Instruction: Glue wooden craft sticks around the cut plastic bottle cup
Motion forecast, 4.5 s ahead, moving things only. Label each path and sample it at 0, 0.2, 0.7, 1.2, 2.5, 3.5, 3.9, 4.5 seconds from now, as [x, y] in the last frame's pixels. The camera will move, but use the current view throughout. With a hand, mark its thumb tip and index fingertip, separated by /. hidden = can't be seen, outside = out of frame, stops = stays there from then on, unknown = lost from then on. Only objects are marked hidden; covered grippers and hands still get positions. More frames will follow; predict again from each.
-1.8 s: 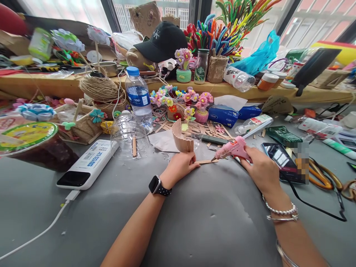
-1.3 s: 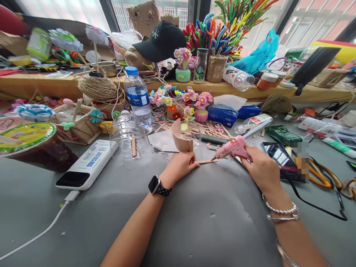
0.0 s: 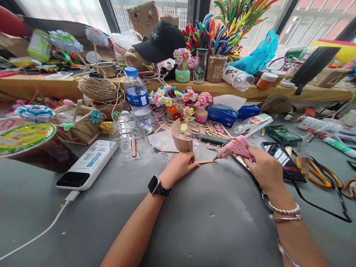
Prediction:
pink hot glue gun: [238, 147] [238, 145] [238, 145] [238, 146] [239, 146] [241, 146] [241, 145] [250, 142]
right hand: [242, 155]/[243, 148] [242, 155]/[244, 147] [241, 155]/[245, 148] [243, 155]/[244, 147] [244, 155]/[245, 147] [248, 154]/[247, 145] [249, 154]/[248, 145] [245, 151]/[255, 144]

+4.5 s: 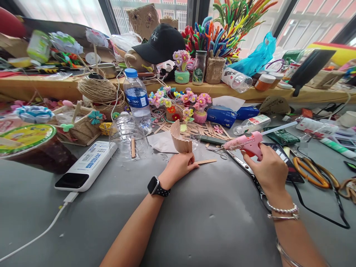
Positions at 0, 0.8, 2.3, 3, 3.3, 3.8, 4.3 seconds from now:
pink hot glue gun: [249, 143] [224, 150] stops
right hand: [243, 152]/[254, 146] [224, 158]/[230, 150] [226, 158]/[231, 150] [227, 158]/[230, 150] stops

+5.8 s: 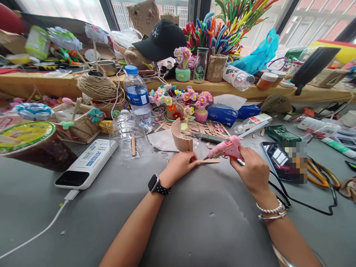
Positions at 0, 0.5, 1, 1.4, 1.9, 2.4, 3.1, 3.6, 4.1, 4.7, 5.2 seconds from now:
pink hot glue gun: [230, 148] [233, 147] [238, 146] [244, 146] [244, 146] [249, 145] [237, 150] stops
wooden craft stick: [208, 161] [208, 161] [208, 161] [209, 161] [208, 161] [208, 160] [218, 160] [214, 163] [207, 164] stops
right hand: [234, 155]/[236, 148] [237, 155]/[240, 146] [241, 155]/[245, 146] [248, 155]/[251, 147] [249, 155]/[250, 148] [250, 154]/[254, 149] [235, 156]/[243, 155] [232, 157]/[241, 155] [231, 157]/[245, 151] [231, 154]/[238, 149] [210, 164]/[210, 161]

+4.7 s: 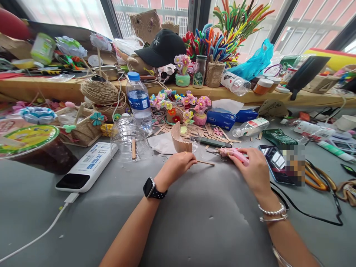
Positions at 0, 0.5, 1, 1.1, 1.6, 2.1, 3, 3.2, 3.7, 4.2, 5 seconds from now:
wooden craft stick: [205, 162] [205, 164] [209, 164] [209, 164] [212, 159] [213, 159] [220, 154] [228, 152] [228, 152] [210, 147] [208, 172]
cut plastic bottle cup with glued sticks: [184, 141] [184, 141] [184, 141] [184, 141] [184, 141] [183, 142] [189, 152] [192, 166] [191, 173] [192, 174] [192, 176]
left hand: [196, 161]/[194, 163] [198, 164]/[197, 167] [201, 165]/[201, 170] [202, 165]/[201, 169] [201, 160]/[201, 155] [189, 148]/[170, 128] [187, 146]/[183, 147] [187, 148]/[183, 150] [193, 150]/[189, 154] [193, 149]/[194, 153] [195, 151]/[195, 153]
right hand: [230, 157]/[237, 152] [209, 167]/[208, 164] [210, 166]/[209, 166] [210, 166]/[210, 166] [215, 165]/[214, 166] [217, 167]/[218, 169] [230, 160]/[234, 160] [242, 152]/[246, 154] [244, 138]/[247, 145] [220, 128]/[224, 135] [203, 148]/[211, 152]

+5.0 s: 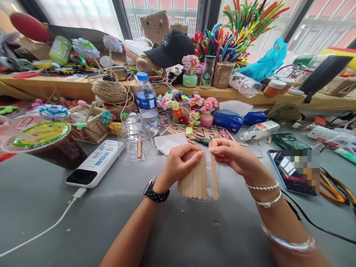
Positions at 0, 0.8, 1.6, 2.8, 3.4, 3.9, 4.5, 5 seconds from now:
wooden craft stick: [214, 175] [210, 175] [209, 174] stops
right hand: [210, 150]/[218, 155] [208, 151]/[216, 155] [207, 151]/[214, 155] [206, 151]/[213, 154] [205, 151]/[211, 155] [215, 155]/[211, 146] [207, 202]/[203, 148] [205, 201]/[203, 148]

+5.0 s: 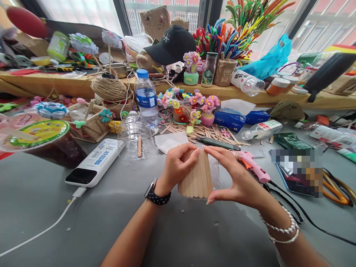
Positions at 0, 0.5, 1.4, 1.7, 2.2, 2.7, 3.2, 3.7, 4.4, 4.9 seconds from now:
wooden craft stick: [209, 174] [208, 174] [205, 186] [200, 156] [209, 157] [218, 163] [216, 159] stops
cut plastic bottle cup with glued sticks: [199, 177] [198, 177] [197, 185] [197, 158] [209, 155] [214, 152] stops
left hand: [197, 151]/[198, 155] [198, 150]/[199, 155] [204, 168]/[196, 173] [188, 145]/[182, 157] [199, 152]/[196, 162] [217, 168]/[221, 162] [216, 162]/[222, 155] [215, 162]/[220, 158] [214, 159]/[217, 158] [213, 160]/[216, 161]
right hand: [207, 202]/[205, 148] [207, 200]/[204, 148] [208, 212]/[199, 157] [225, 170]/[231, 132] unknown

